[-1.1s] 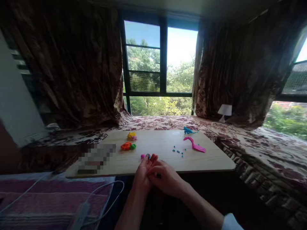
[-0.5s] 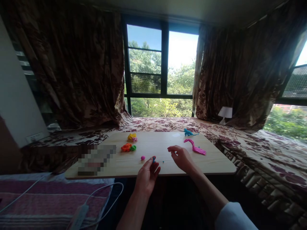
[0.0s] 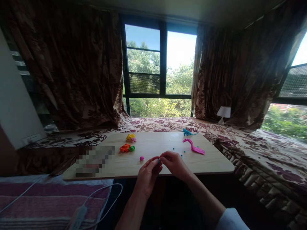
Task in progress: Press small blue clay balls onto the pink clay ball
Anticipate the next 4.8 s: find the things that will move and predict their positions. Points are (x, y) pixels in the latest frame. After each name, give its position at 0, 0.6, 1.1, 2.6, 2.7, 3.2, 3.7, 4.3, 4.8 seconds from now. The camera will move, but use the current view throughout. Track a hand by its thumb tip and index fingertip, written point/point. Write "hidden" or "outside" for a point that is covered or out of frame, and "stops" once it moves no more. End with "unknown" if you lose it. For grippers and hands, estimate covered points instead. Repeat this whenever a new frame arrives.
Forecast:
small blue clay piece: (159, 162) (160, 163) (160, 161) (148, 157) (149, 158) (145, 158) (144, 152) (167, 127) (164, 124)
left hand: (158, 161)/(157, 158) (160, 162)/(159, 159) (160, 162)/(159, 160) (148, 160)/(146, 156) (148, 160)/(146, 156) (146, 160)/(143, 156) (146, 154)/(143, 150) (164, 126)/(166, 125) (164, 125)/(163, 123)
right hand: (163, 158)/(160, 159) (163, 158)/(160, 159) (162, 162)/(159, 162) (157, 193)/(144, 179) (156, 192)/(144, 177) (149, 187)/(144, 176) (151, 179)/(142, 171) (176, 153)/(169, 138) (170, 146)/(165, 132)

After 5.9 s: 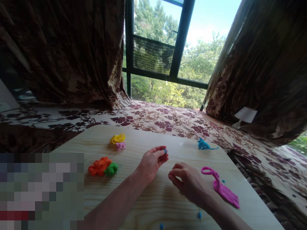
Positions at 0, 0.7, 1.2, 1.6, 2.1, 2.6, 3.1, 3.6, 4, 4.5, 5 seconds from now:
small blue clay piece: (166, 151) (177, 161) (178, 161) (179, 162) (173, 155) (172, 159) (172, 157) (170, 155) (169, 153) (167, 151) (159, 146)
left hand: (166, 152)/(165, 147) (177, 159)/(177, 160) (178, 158)/(181, 161) (180, 161)/(180, 168) (174, 156)/(176, 157) (172, 154)/(172, 164) (172, 155)/(175, 156) (173, 153)/(171, 160) (168, 153)/(169, 152) (168, 149)/(168, 145) (161, 145)/(161, 140)
right hand: (174, 176)/(171, 182) (179, 164)/(175, 161) (181, 164)/(176, 163) (181, 165)/(179, 167) (180, 158)/(177, 156) (179, 159)/(176, 157) (181, 159)/(177, 160) (179, 160)/(181, 169) (179, 163)/(175, 161) (170, 172)/(163, 170) (170, 174)/(160, 163)

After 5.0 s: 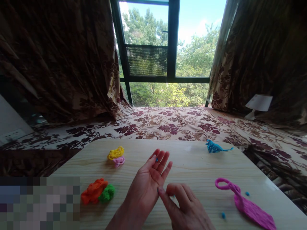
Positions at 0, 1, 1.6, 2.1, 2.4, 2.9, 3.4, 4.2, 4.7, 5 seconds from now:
small blue clay piece: (157, 160) (167, 169) (165, 181) (174, 188) (181, 174) (181, 178) (182, 180) (175, 170) (171, 165) (164, 161)
left hand: (160, 159)/(159, 152) (168, 166)/(169, 162) (168, 167)/(168, 161) (174, 167)/(180, 164) (180, 171)/(185, 172) (184, 176)/(187, 183) (183, 178)/(184, 185) (176, 172)/(178, 170) (171, 167)/(171, 164) (165, 164)/(164, 161)
right hand: (172, 199)/(157, 186) (168, 203)/(158, 194) (184, 187)/(176, 184) (178, 190)/(171, 190) (187, 179)/(182, 177) (186, 183)/(179, 182) (189, 180)/(187, 183) (186, 180)/(183, 178) (173, 199)/(165, 198) (172, 214)/(158, 198)

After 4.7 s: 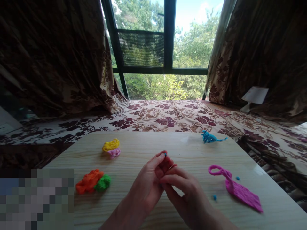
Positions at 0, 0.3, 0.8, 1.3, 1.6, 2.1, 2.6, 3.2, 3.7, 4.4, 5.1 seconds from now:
small blue clay piece: (166, 155) (158, 151) (157, 150) (157, 151) (157, 151) (159, 153) (162, 155) (163, 155) (175, 164) (174, 164) hidden
small blue clay ball: hidden hidden hidden (161, 176) hidden hidden hidden (156, 214) stops
left hand: (165, 157)/(165, 154) (159, 153)/(158, 151) (157, 153)/(156, 150) (159, 154)/(157, 150) (157, 154)/(156, 151) (160, 155)/(158, 151) (161, 156)/(160, 154) (163, 157)/(163, 153) (173, 165)/(177, 164) (174, 161)/(178, 163) (165, 155)/(175, 156)
right hand: (167, 186)/(159, 185) (165, 199)/(151, 185) (168, 199)/(152, 174) (172, 192)/(157, 168) (164, 196)/(149, 176) (164, 196)/(151, 174) (163, 194)/(151, 177) (179, 170)/(171, 164) (179, 168)/(175, 164) (180, 168)/(173, 164) (179, 172)/(169, 158)

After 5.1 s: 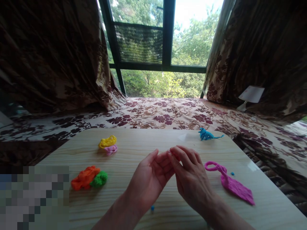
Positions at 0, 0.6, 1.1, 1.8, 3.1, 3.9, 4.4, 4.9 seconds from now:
small blue clay piece: (186, 195) (186, 195) (186, 195) (186, 195) (186, 195) (186, 195) (181, 193) (176, 191)
left hand: (162, 152)/(172, 152) (161, 148)/(174, 148) (156, 146)/(170, 143) (157, 146)/(172, 144) (156, 150)/(162, 150) (185, 226)/(190, 217) (124, 223)/(124, 205) (179, 203)/(178, 197)
right hand: (176, 167)/(166, 155) (178, 171)/(164, 153) (177, 175)/(162, 156) (178, 171)/(165, 154) (188, 163)/(177, 156) (225, 213)/(217, 211) (189, 195)/(189, 201) (177, 199)/(175, 197)

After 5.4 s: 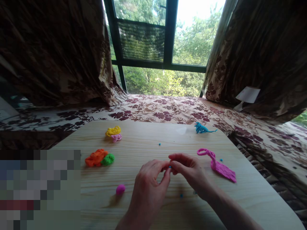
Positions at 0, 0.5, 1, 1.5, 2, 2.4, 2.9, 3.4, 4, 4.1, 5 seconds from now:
small blue clay piece: (170, 167) hidden hidden hidden hidden hidden hidden hidden (156, 150) stops
left hand: (169, 169)/(173, 167) (159, 136)/(159, 141) (161, 139)/(161, 136) (160, 139)/(162, 140) (157, 148)/(161, 150) (159, 135)/(172, 141) (157, 133)/(172, 133) (158, 133)/(170, 133) (158, 140)/(157, 140) (152, 142)/(153, 140) (149, 141)/(150, 141)
right hand: (172, 162)/(169, 159) (172, 140)/(170, 145) (171, 145)/(166, 144) (169, 148)/(167, 148) (171, 148)/(167, 149) (172, 146)/(168, 145) (176, 147)/(167, 136) (175, 152)/(163, 139) (210, 134)/(205, 131) (219, 145)/(215, 145) (202, 145)/(200, 144)

